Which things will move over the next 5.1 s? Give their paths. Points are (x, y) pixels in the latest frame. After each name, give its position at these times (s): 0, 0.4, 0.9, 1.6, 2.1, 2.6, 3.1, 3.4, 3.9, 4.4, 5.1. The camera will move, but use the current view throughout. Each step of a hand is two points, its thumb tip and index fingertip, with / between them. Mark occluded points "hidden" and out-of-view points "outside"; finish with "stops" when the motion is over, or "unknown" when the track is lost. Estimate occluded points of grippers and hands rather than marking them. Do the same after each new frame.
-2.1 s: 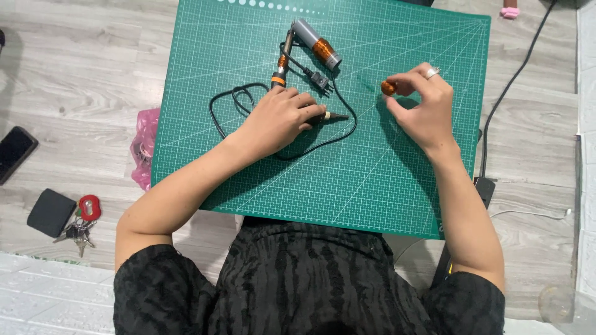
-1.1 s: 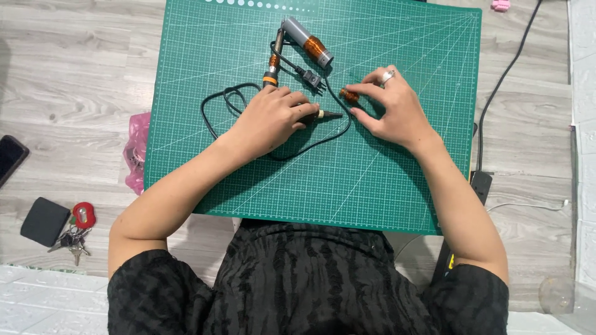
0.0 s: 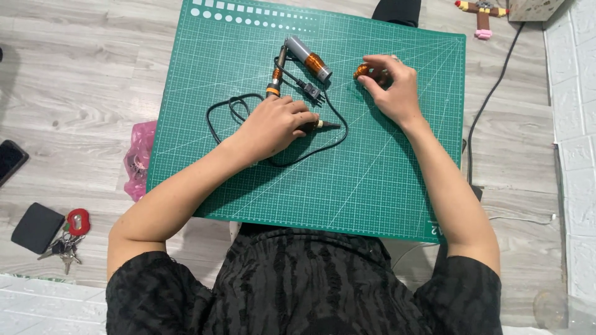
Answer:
small copper wire coil: (365, 72) (364, 73) (360, 74) (368, 69) (368, 71) (365, 75) (364, 75) (362, 73) (343, 76) (339, 85) (365, 69)
right hand: (361, 79)/(363, 58) (360, 80)/(364, 62) (357, 76)/(357, 67) (362, 74)/(370, 57) (365, 77)/(367, 66) (363, 82)/(365, 71) (362, 84)/(364, 60) (363, 84)/(365, 61) (354, 88)/(355, 64) (346, 91)/(341, 78) (363, 78)/(373, 46)

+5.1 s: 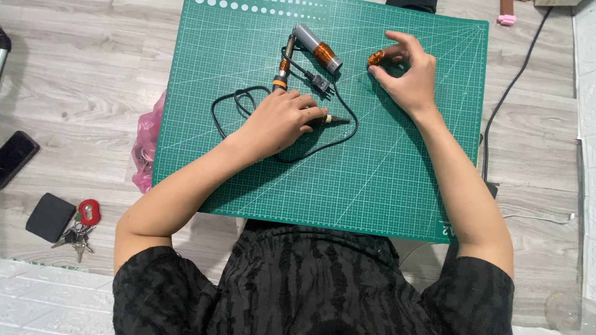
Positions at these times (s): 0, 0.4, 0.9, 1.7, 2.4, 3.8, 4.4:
small copper wire coil: (376, 59) (367, 57) (365, 65) (376, 60) stops
right hand: (374, 68)/(385, 33) (371, 72)/(378, 40) (363, 72)/(357, 62) (375, 66)/(374, 50) stops

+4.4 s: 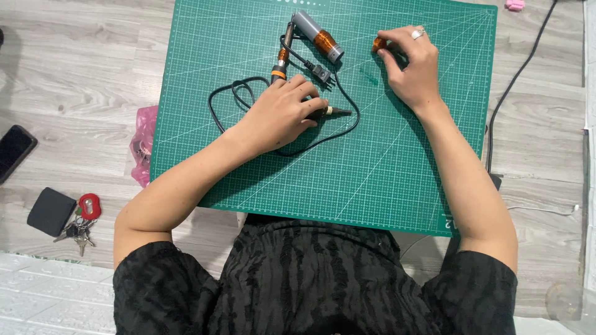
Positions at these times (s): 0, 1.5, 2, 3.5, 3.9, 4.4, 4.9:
small copper wire coil: (379, 44) (388, 45) (374, 53) (379, 64) (371, 70) stops
right hand: (382, 50)/(379, 35) (385, 50)/(386, 31) (376, 59)/(371, 41) (371, 70)/(371, 51) (371, 72)/(371, 62) (371, 78)/(369, 65) (372, 79)/(371, 60)

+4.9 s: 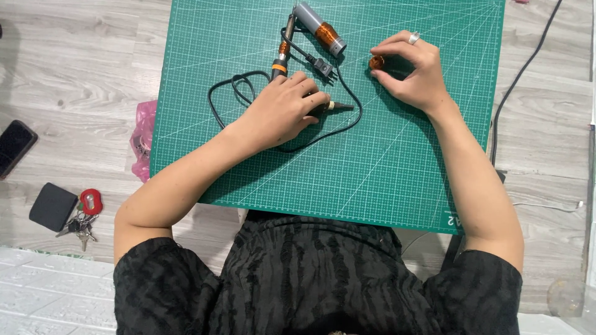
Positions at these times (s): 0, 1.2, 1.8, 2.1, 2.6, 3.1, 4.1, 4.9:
small copper wire coil: (376, 62) (368, 56) (350, 64) (347, 59) (345, 63) (341, 80) (339, 95) (340, 97)
left hand: (313, 119)/(324, 97) (312, 119)/(324, 98) (312, 119)/(324, 98) (312, 120)/(322, 98) (312, 119)/(323, 97) (325, 98)/(325, 71) (330, 92)/(330, 90) (331, 97)/(333, 91)
right hand: (374, 72)/(372, 52) (367, 64)/(366, 37) (349, 71)/(347, 59) (345, 66)/(349, 56) (345, 71)/(345, 55) (342, 93)/(344, 68) (341, 100)/(336, 83) (342, 103)/(329, 91)

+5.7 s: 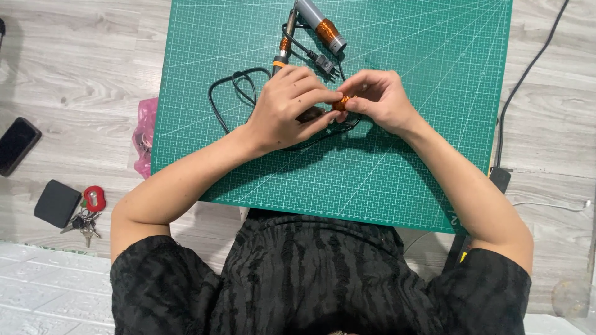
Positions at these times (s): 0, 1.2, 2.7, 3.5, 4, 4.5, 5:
small copper wire coil: (342, 102) (348, 101) (346, 117) (347, 114) (349, 114) (350, 110) (357, 104)
left hand: (339, 106)/(340, 97) (336, 103)/(336, 104) (339, 121)/(340, 113) (336, 114)/(339, 116) (337, 112)/(341, 115) (336, 109)/(338, 107) (325, 102)/(325, 90)
right hand: (344, 105)/(337, 92) (345, 116)/(347, 93) (342, 122)/(353, 115) (344, 124)/(350, 110) (343, 124)/(352, 107) (347, 122)/(356, 104) (358, 116)/(363, 94)

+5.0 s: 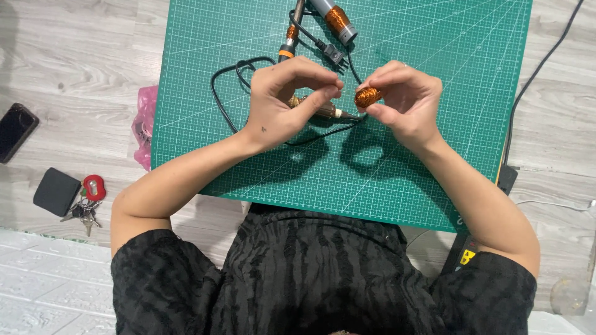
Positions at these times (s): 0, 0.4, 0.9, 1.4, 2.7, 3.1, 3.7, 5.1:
small copper wire coil: (367, 97) (370, 93) (378, 78) (378, 79) (385, 66) (379, 64) (381, 76) hidden
brown-handled tool with black pointed tip: (324, 110) (324, 110) (324, 110) (324, 110) (329, 111) (320, 92) (321, 91) (333, 71)
left hand: (334, 94)/(335, 81) (330, 94)/(333, 83) (331, 83)/(339, 71) (321, 70)/(330, 60) (313, 119)/(324, 127) (333, 102)/(326, 65) (336, 97)/(329, 59) (342, 75)/(347, 77)
right hand: (368, 109)/(374, 86) (360, 99)/(358, 85) (369, 80)/(365, 70) (369, 75)/(364, 67) (398, 37)/(394, 30) (392, 40)/(386, 30) (374, 54)/(375, 46) (363, 61)/(359, 56)

